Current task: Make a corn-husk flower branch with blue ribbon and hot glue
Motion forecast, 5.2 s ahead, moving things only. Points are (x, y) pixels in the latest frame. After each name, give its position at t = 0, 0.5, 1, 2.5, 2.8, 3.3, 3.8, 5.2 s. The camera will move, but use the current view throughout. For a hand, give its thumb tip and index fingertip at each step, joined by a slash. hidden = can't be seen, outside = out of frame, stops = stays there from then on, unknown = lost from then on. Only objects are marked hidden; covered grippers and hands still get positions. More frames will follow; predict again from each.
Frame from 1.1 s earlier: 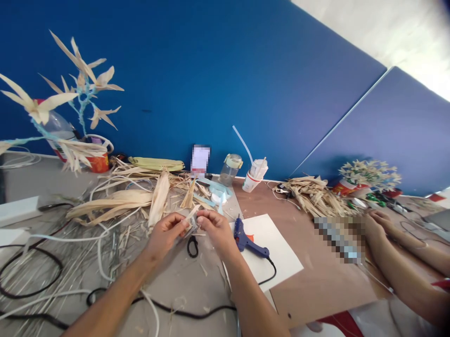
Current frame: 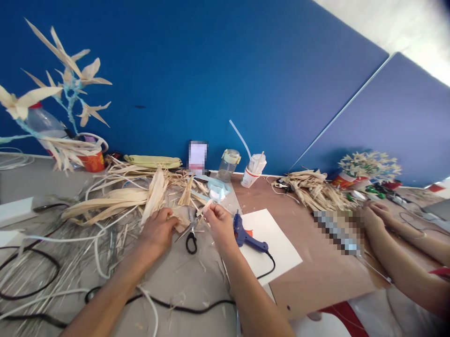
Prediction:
small corn husk offcut: (180, 225) (177, 221) (173, 216) stops
left hand: (170, 225)/(180, 224) (174, 223)/(184, 216) (167, 213)/(173, 203) (193, 259)/(192, 260) (187, 256)/(190, 258) (184, 251)/(184, 261) (180, 250)/(186, 258) (191, 227)/(192, 227)

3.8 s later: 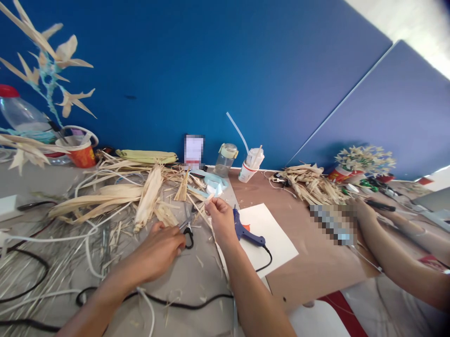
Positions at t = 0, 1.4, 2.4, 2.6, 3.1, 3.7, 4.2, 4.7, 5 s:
narrow corn husk strip: (209, 199) (200, 204) (195, 208) (198, 206) (194, 208) (194, 208) (195, 210) (192, 210) (186, 208)
thin stem wire: hidden (189, 218) (186, 218) (186, 215) (184, 219) (184, 219) (185, 219) (182, 219) (180, 217)
left hand: (176, 247)/(182, 254) (187, 223)/(188, 223) (188, 223)/(189, 218) (183, 217)/(185, 214) (187, 220)/(189, 218) (187, 219)/(187, 219) (187, 218)/(187, 221) (187, 219)/(186, 222) (186, 218)/(183, 219)
right hand: (208, 201)/(208, 209) (200, 204)/(202, 212) (195, 209)/(194, 215) (198, 206)/(199, 214) (194, 209)/(195, 216) (192, 211)/(192, 217) (193, 212)/(199, 204) (194, 211)/(198, 197) (201, 204)/(202, 199)

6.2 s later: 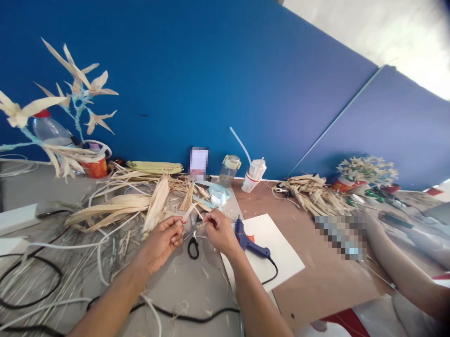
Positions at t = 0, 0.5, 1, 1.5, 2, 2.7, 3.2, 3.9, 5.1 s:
narrow corn husk strip: (188, 212) (179, 207) (180, 206) (181, 206) (181, 206) (182, 209) (167, 200) (170, 203) (173, 206)
light blue ribbon strip: (204, 203) (204, 203) (204, 203) (204, 203) (204, 203) (204, 203) (204, 204) (220, 221) (219, 224)
left hand: (186, 223)/(183, 223) (178, 218)/(175, 217) (179, 219)/(176, 217) (179, 219)/(176, 218) (179, 219)/(176, 218) (181, 221)/(177, 219) (166, 211)/(164, 210) (171, 213)/(167, 213) (173, 216)/(170, 215)
right hand: (209, 225)/(204, 226) (208, 233)/(199, 235) (215, 217)/(209, 215) (212, 218)/(206, 217) (207, 225)/(199, 225) (203, 238)/(197, 242) (214, 213)/(210, 210) (227, 200)/(224, 195) unknown

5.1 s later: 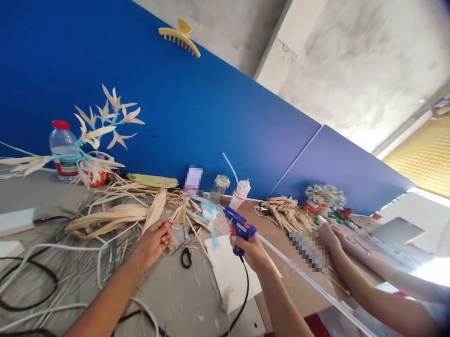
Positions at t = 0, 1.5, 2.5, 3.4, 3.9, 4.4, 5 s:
blue hot glue gun: hidden (194, 236) (193, 237) (199, 232) (226, 236) (236, 251) (237, 256)

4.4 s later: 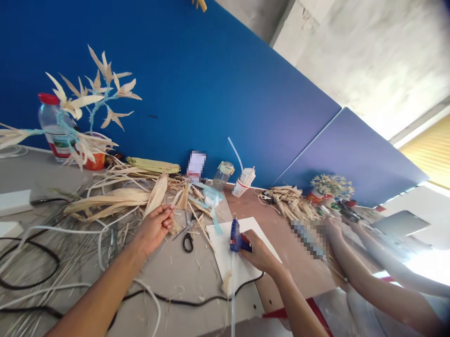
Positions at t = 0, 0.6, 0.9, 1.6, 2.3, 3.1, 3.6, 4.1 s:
narrow corn husk strip: (175, 200) (176, 201) (176, 201) (180, 204) (182, 208) stops
left hand: (174, 212)/(172, 208) (175, 212)/(173, 208) (175, 213)/(173, 209) (179, 213)/(176, 211) (183, 215)/(183, 215) (184, 215)/(183, 215) (182, 213)/(181, 212) (187, 215)/(184, 211)
right hand: (243, 251)/(239, 240) (203, 236)/(194, 238) (198, 236)/(191, 238) (209, 217)/(202, 208) (188, 209)/(191, 193) (189, 212)/(192, 194) (190, 211)/(194, 196) (191, 211)/(195, 199)

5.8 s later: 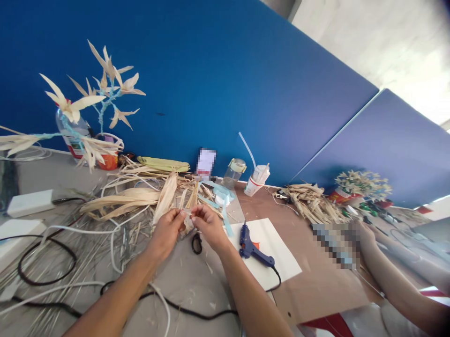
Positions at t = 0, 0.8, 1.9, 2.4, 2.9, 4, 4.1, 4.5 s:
narrow corn husk strip: (187, 214) (190, 212) (195, 210) (193, 212) (194, 213) (194, 211) stops
left hand: (190, 211)/(187, 217) (190, 213)/(189, 207) (193, 216)/(194, 213) stops
right hand: (193, 219)/(192, 213) (198, 211)/(198, 214) (198, 211)/(195, 215) (197, 211)/(196, 215) stops

